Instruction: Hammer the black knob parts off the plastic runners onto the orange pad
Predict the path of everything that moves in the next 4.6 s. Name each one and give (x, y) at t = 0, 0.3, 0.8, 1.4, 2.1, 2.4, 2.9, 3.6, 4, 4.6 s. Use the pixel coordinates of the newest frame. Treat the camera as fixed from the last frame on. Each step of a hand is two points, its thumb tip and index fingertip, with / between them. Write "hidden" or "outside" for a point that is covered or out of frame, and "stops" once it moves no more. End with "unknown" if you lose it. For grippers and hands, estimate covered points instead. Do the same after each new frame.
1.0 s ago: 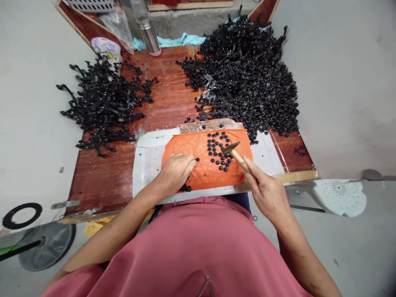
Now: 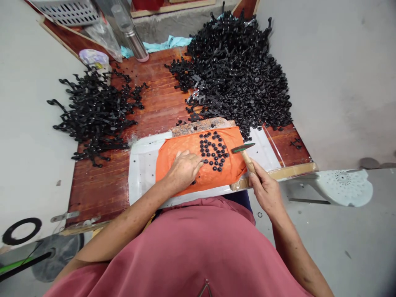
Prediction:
wooden-handled hammer with green head: (250, 165) (234, 172) (227, 172) (231, 160) (253, 160) (253, 160) (254, 161) (242, 164) (225, 162) (234, 156)
black branched plastic runner: (197, 172) (198, 171) (198, 169) (200, 166) (198, 163) (198, 165) (198, 163) (198, 167) (197, 166) (192, 165)
left hand: (203, 163)/(199, 169) (204, 162)/(200, 169) (203, 163)/(200, 169) (197, 165)/(195, 156) (196, 155)/(184, 164) (198, 157)/(186, 167) (197, 155)/(184, 164) (199, 158)/(185, 166) (199, 157)/(184, 165) (196, 159)/(193, 167)
right hand: (252, 174)/(250, 159) (242, 181)/(234, 162) (235, 181)/(225, 162) (215, 168)/(218, 168) (250, 168)/(246, 168) (250, 167)/(245, 165) (250, 168)/(246, 165) (244, 172)/(240, 157) (230, 171)/(223, 152) (231, 163)/(227, 155)

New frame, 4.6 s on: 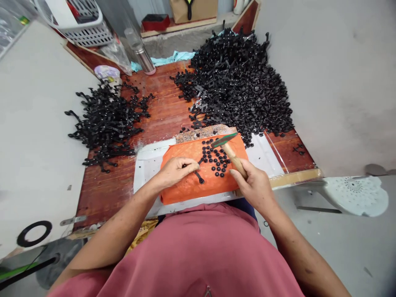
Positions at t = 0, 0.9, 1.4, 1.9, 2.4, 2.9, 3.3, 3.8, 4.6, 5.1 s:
wooden-handled hammer with green head: (236, 162) (216, 156) (206, 165) (254, 165) (253, 165) (254, 165) (226, 170) (225, 171) (226, 167) (220, 161)
black branched plastic runner: (195, 171) (168, 184) (173, 184) (194, 176) (195, 176) (194, 176) (196, 177) (196, 178) (196, 177) (184, 182)
left hand: (199, 165)/(196, 173) (168, 175)/(170, 187) (174, 176)/(173, 188) (195, 167)/(188, 177) (196, 168)/(190, 177) (197, 168)/(191, 178) (198, 168)/(194, 177) (198, 168)/(194, 178) (198, 169)/(193, 179) (192, 167)/(189, 183)
right hand: (232, 169)/(229, 161) (210, 156)/(212, 158) (204, 162)/(206, 165) (254, 169)/(251, 159) (253, 169)/(249, 159) (253, 171)/(250, 160) (232, 181)/(222, 162) (230, 181)/(222, 163) (232, 177)/(227, 158) (216, 171)/(213, 169)

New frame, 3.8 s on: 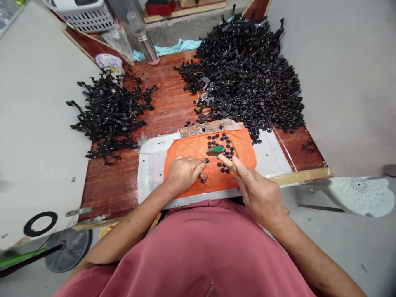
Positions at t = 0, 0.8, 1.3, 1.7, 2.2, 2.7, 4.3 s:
wooden-handled hammer with green head: (232, 167) (243, 167) (233, 158) (243, 166) (265, 165) (267, 165) (266, 161)
black branched plastic runner: (201, 173) (201, 172) (190, 177) (181, 168) (195, 171) (201, 173) (205, 164)
left hand: (203, 164)/(199, 173) (203, 164)/(198, 174) (198, 162)/(195, 178) (193, 159)/(182, 173) (198, 163)/(195, 173) (202, 164)/(199, 176) (206, 154)/(199, 164)
right hand: (237, 177)/(228, 159) (240, 174)/(234, 154) (223, 167)/(220, 164) (239, 174)/(235, 172) (256, 171)/(252, 166) stops

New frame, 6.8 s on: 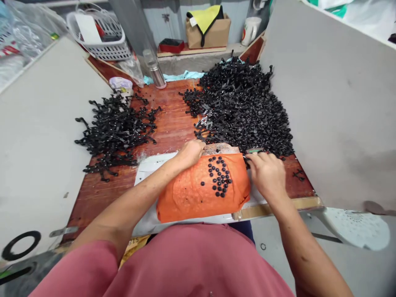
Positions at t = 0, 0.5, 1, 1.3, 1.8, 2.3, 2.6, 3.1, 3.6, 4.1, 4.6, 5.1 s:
black branched plastic runner: hidden hidden hidden hidden (230, 128) (243, 135) (237, 143) (206, 164) (206, 165) (223, 152) (231, 162) (228, 173)
left hand: (201, 150)/(203, 154) (199, 168)/(199, 173) (198, 143)/(199, 146) (199, 142)/(199, 146) (201, 143)/(201, 147) (196, 143)/(200, 145) (198, 143)/(201, 147) (190, 170)/(191, 175) (197, 181)/(200, 180) (203, 188)/(203, 189) (186, 172)/(191, 169) (197, 190)/(196, 192)
right hand: (248, 161)/(245, 158) (217, 150)/(213, 153) (190, 163)/(190, 155) (215, 139)/(212, 140) (233, 129)/(230, 128) (244, 135)/(243, 134) (237, 143)/(235, 142) (209, 166)/(206, 166) (211, 164)/(207, 166) (221, 156)/(217, 153) (235, 170)/(230, 175) (230, 181)/(225, 182)

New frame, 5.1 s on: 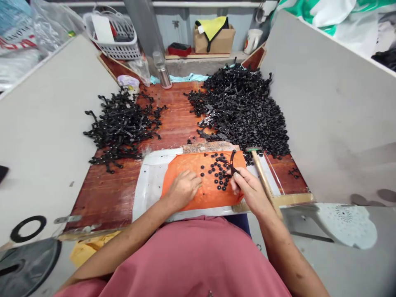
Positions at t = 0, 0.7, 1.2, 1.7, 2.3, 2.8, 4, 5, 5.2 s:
wooden-handled hammer with green head: (262, 176) (262, 176) (262, 176) (263, 171) (249, 184) (232, 188) (227, 179) (223, 186) (222, 187)
black branched plastic runner: (231, 166) (235, 180) (185, 164) (190, 174) (196, 174) stops
left hand: (200, 183)/(198, 185) (213, 179)/(217, 176) (187, 167)/(188, 161) (193, 174)/(189, 178) (195, 173)/(192, 178) (197, 174)/(193, 180) stops
right hand: (233, 172)/(228, 175) (235, 180)/(231, 184) (227, 185)/(221, 180) (265, 183)/(269, 182) (248, 195)/(243, 190) (238, 199)/(231, 193) (234, 193)/(229, 174) (230, 199)/(223, 182) (231, 200)/(222, 183)

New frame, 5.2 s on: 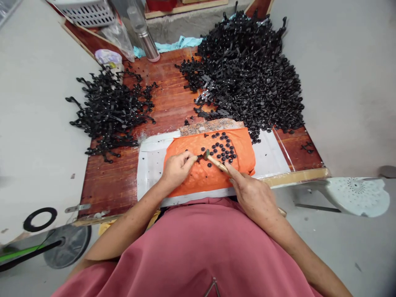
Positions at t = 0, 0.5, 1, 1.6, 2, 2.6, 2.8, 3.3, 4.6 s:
black branched plastic runner: (197, 158) (188, 159) (185, 159) (177, 157) (184, 160) (192, 153) (191, 154) (197, 153) (198, 156)
left hand: (195, 158)/(192, 165) (186, 160)/(183, 168) (183, 160)/(181, 168) (177, 159)/(176, 166) (183, 161)/(182, 167) (190, 155)/(189, 160) (189, 156)/(187, 162) (194, 155)/(193, 163) (196, 157)/(195, 162)
right hand: (236, 181)/(225, 164) (234, 181)/(223, 164) (233, 177)/(224, 162) (228, 180)/(216, 164) (232, 175)/(224, 160) (234, 173)/(227, 157) (234, 173)/(226, 158) (236, 176)/(228, 161) (237, 176)/(229, 160)

